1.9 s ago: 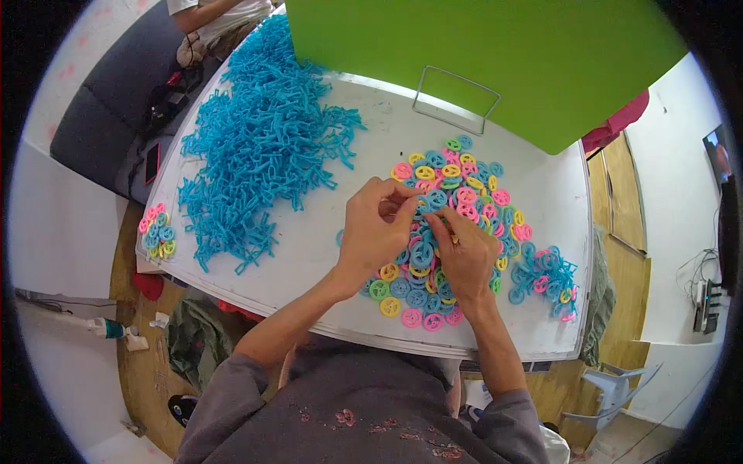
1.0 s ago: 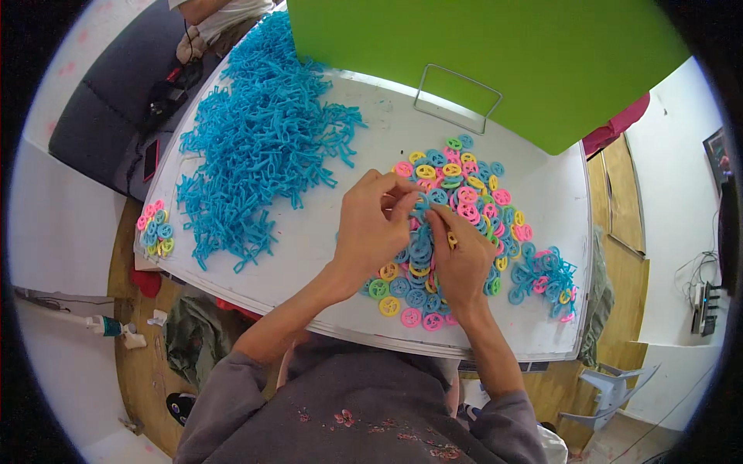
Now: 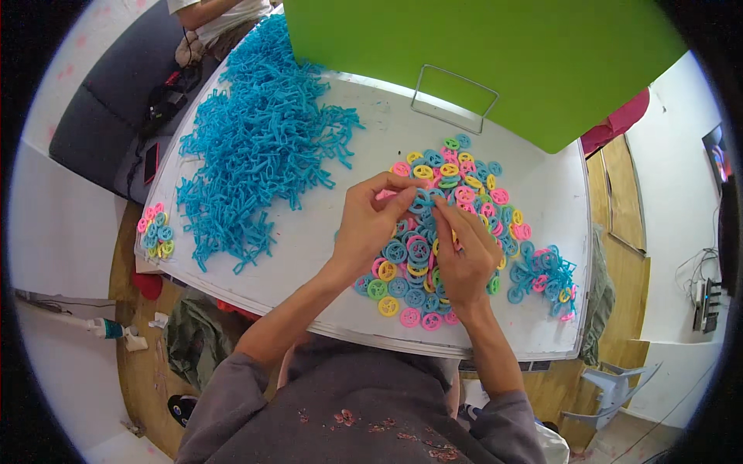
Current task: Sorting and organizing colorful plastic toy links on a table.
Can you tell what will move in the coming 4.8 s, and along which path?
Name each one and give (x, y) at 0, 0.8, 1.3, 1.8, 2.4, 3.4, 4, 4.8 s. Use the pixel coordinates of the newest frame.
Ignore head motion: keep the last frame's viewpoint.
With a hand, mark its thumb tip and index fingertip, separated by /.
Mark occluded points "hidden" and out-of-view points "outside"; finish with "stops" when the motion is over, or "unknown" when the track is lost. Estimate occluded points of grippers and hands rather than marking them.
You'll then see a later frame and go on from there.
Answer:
blue toy bike with blue wheels: (424, 203) (520, 240) hidden hidden hidden hidden hidden hidden
blue plastic toy frame: hidden hidden hidden hidden (409, 187) (434, 221) (437, 217) (448, 213)
left hand: (417, 192)/(421, 187) (430, 279)/(441, 255) (398, 373)/(420, 360) (377, 263)/(390, 237) (390, 189)/(391, 181) (407, 199)/(401, 201) (411, 203)/(404, 200) (414, 206)/(410, 204)
right hand: (445, 216)/(445, 202) (537, 250)/(543, 231) (580, 253)/(584, 247) (461, 204)/(461, 193) (438, 209)/(443, 177) (442, 227)/(435, 211) (434, 223)/(434, 214) (440, 211)/(434, 211)

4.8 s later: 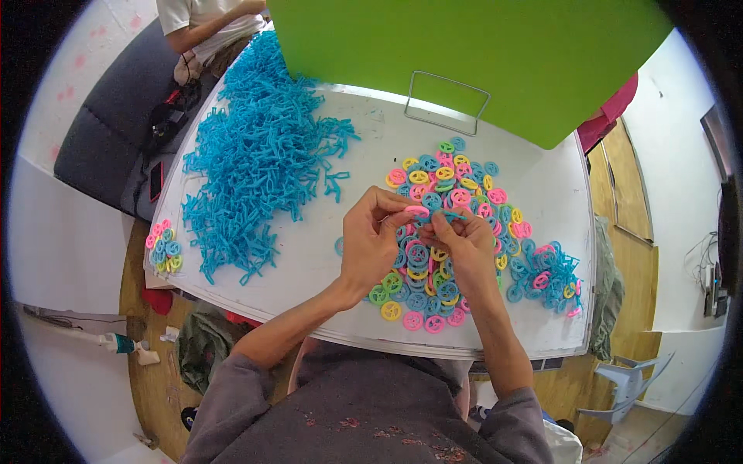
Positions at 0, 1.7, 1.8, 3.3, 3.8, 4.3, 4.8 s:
pink plastic wheel: hidden (399, 196) (402, 200) (415, 218) (416, 215) (423, 206) (435, 213)
left hand: (409, 210)/(405, 208) (394, 191)/(389, 188) (399, 193)/(395, 191) (418, 209)/(416, 213) (415, 208)/(411, 209) (417, 201)/(422, 193) (429, 211)/(432, 201)
right hand: (436, 214)/(430, 214) (444, 216)/(443, 209) (444, 217)/(442, 209) (438, 229)/(436, 209) (432, 229)/(432, 214) (442, 220)/(445, 207) (447, 213)/(451, 204)

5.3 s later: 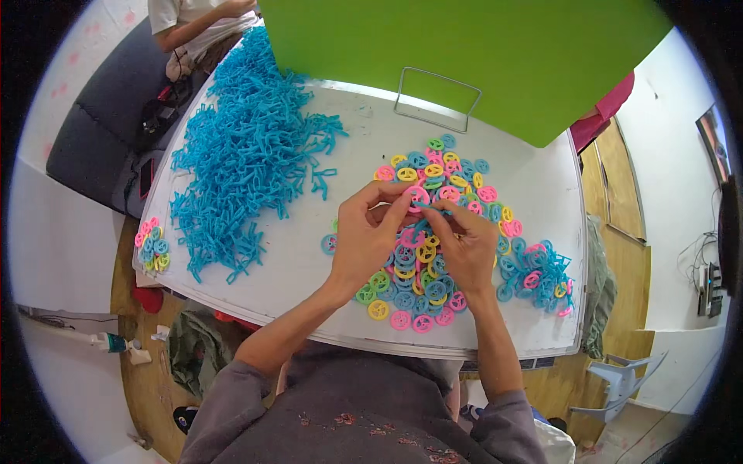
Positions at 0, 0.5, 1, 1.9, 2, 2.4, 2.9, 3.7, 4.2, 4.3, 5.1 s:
blue plastic toy frame: (322, 179) (322, 179) (322, 179) (368, 191) (403, 204) (451, 197) (444, 206) (428, 213) (425, 210) stops
left hand: (409, 197)/(414, 186) (406, 203)/(408, 193) (406, 203)/(410, 194) (368, 200)/(369, 188) (386, 209)/(389, 195) (382, 204)/(379, 194) (400, 201)/(399, 190) (405, 204)/(408, 203) (401, 198)/(404, 191) stops
right hand: (430, 213)/(432, 204) (428, 214)/(430, 208) (434, 220)/(438, 193) (460, 220)/(455, 200) (420, 220)/(416, 202) (450, 196)/(443, 188) (433, 213)/(434, 198) (422, 223)/(423, 198) (421, 215)/(427, 205) stops

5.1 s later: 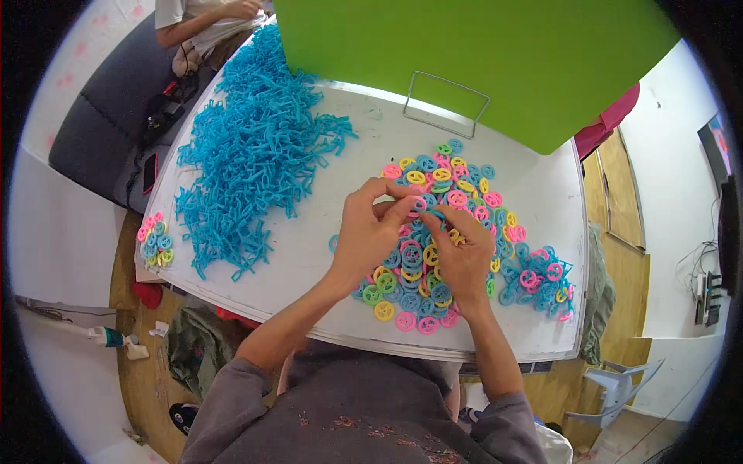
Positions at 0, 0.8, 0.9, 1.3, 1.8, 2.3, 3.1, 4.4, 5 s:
blue plastic toy frame: (432, 211) (458, 212) (453, 214) (454, 211) (434, 226) (433, 228) (452, 218) (453, 245) hidden
pink plastic wheel: (416, 206) hidden hidden hidden hidden hidden hidden (436, 264) hidden
pink plastic wheel: hidden hidden hidden (402, 203) (409, 211) (408, 214) (425, 216) (429, 232) hidden
left hand: (408, 199)/(410, 197) (394, 226)/(396, 212) (394, 227)/(396, 214) (403, 205)/(399, 193) (411, 205)/(408, 203) (409, 207)/(404, 206) (412, 211)/(417, 206) (415, 218)/(422, 211) (334, 155)/(337, 130)
right hand: (431, 218)/(435, 208) (449, 220)/(449, 205) (446, 221)/(448, 207) (450, 222)/(453, 207) (437, 232)/(435, 218) (435, 232)/(432, 220) (443, 220)/(437, 218) (458, 251)/(455, 235) (567, 261)/(570, 262)

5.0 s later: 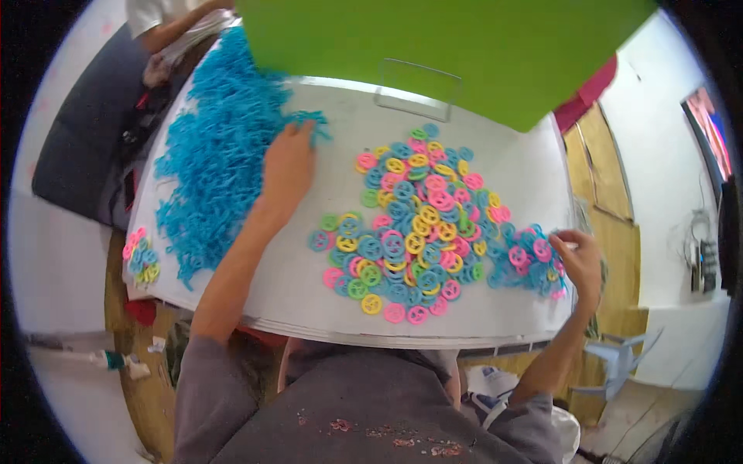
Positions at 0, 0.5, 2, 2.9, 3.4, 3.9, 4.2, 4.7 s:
blue plastic toy frame: hidden (320, 153) (446, 192) (424, 217) (427, 205) (436, 202) (435, 204) (447, 228)
pink plastic wheel: hidden hidden (368, 162) (394, 200) (399, 200) (412, 203) (408, 200) (427, 243)
left hand: (310, 151)/(311, 125) (306, 175)/(316, 142) (364, 159)/(366, 144) (395, 194)/(392, 193) (396, 200)/(394, 195) (400, 197)/(399, 195) (398, 197)/(399, 190) (426, 233)/(434, 228)
right hand: (556, 239)/(559, 239) (516, 263)/(529, 235) (440, 201)/(441, 192) (426, 220)/(423, 208) (422, 215)/(424, 211) (429, 205)/(426, 209) (426, 208)/(431, 205) (448, 225)/(434, 200)

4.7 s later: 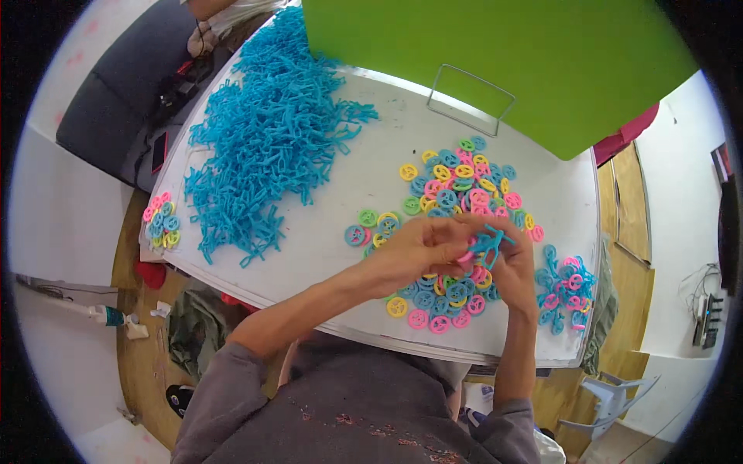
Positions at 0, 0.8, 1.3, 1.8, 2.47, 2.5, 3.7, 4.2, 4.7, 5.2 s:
blue plastic toy frame: (488, 242) (486, 218) (474, 224) (465, 233) (465, 232) (465, 232) (478, 219) (474, 219) (466, 226) (466, 239)
pink plastic wheel: (466, 254) hidden hidden hidden hidden hidden hidden hidden (459, 253) (434, 248)
pink plastic wheel: hidden hidden (376, 209) (437, 220) (441, 218) (441, 218) (457, 215) (452, 213) (445, 215) hidden
left hand: (466, 244)/(473, 240) (364, 242)/(367, 221) (379, 211)/(376, 201) (440, 218)/(439, 212) (444, 215)/(443, 211) (443, 215)/(442, 211) (451, 212)/(454, 201) (443, 210)/(449, 200) (446, 210)/(450, 206) (453, 232)/(461, 225)
right hand: (490, 240)/(479, 213) (487, 219)/(488, 210) (467, 231)/(468, 213) (455, 235)/(455, 222) (456, 232)/(456, 225) (456, 231)/(455, 224) (472, 219)/(469, 218) (467, 222)/(465, 217) (473, 234)/(475, 202) (463, 244)/(467, 224)

